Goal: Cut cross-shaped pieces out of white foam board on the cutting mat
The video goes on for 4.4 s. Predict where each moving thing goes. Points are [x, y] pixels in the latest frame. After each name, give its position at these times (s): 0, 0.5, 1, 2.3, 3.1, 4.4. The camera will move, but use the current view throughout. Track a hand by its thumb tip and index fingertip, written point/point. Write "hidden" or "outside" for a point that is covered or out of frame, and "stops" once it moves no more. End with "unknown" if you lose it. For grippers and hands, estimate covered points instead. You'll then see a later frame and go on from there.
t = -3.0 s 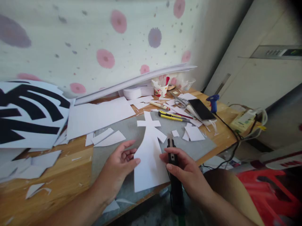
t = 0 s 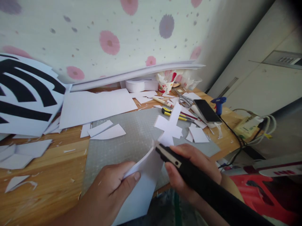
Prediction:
white foam board piece with cross-shaped top: [151, 164] [150, 165] [150, 166] hidden [153, 165] [154, 148]
large black utility knife: [211, 193] [206, 192] [201, 197] [202, 206] [237, 189] [187, 155]
right hand: [167, 165]/[169, 151] [167, 162]/[169, 150] [164, 170]/[166, 156] [166, 184]/[156, 172] [188, 165]/[175, 153] [178, 160]/[174, 158]

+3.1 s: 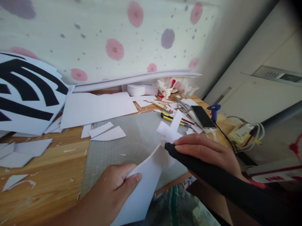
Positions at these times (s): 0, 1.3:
white foam board piece with cross-shaped top: [152, 166] [153, 151]
large black utility knife: [226, 183] [185, 158]
left hand: [145, 174]/[137, 191] [138, 150]/[138, 144]
right hand: [186, 164]/[174, 153] [176, 161]/[173, 160]

